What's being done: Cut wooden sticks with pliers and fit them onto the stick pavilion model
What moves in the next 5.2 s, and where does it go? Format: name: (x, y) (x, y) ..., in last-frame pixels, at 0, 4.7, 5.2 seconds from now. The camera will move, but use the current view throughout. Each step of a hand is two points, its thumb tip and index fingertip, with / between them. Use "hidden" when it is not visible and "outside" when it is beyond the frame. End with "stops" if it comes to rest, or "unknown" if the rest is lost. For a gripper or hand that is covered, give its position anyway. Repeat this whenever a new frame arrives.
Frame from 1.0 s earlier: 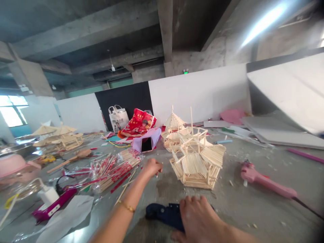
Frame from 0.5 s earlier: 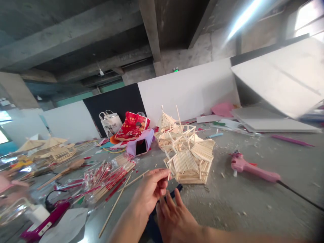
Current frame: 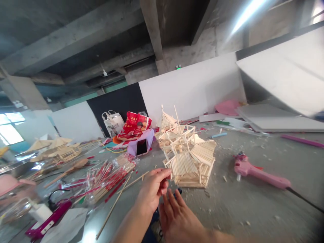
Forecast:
dark blue cutting pliers: (156, 219) (157, 209) (155, 209)
short wooden stick piece: (171, 175) (126, 209) (128, 208)
left hand: (171, 171)/(170, 174) (124, 212)/(129, 214) unknown
right hand: (163, 222)/(160, 206) (164, 223)/(164, 217) unknown

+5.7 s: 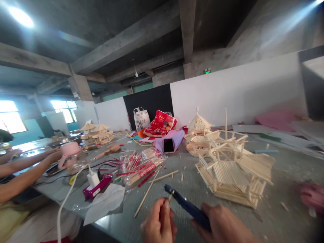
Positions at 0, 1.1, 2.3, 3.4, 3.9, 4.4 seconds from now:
dark blue cutting pliers: (191, 209) (181, 197) (176, 197) (169, 184) stops
short wooden stick piece: (170, 198) (155, 177) (161, 185) (213, 179) (214, 174) (214, 175)
left hand: (168, 203)/(171, 204) (159, 187)/(161, 189) (161, 185)/(162, 187) (216, 175)/(210, 174) (218, 169)/(206, 165) (218, 169)/(206, 165)
right hand: (198, 221)/(201, 223) (176, 206)/(188, 215) (172, 205)/(181, 189) (321, 197)/(315, 216) (316, 191)/(316, 211) (319, 189)/(316, 209)

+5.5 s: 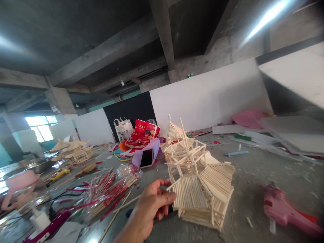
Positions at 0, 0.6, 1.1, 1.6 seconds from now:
right hand: (269, 204)/(274, 225) (268, 203)/(275, 225) (267, 204)/(273, 226) (275, 210)/(271, 223)

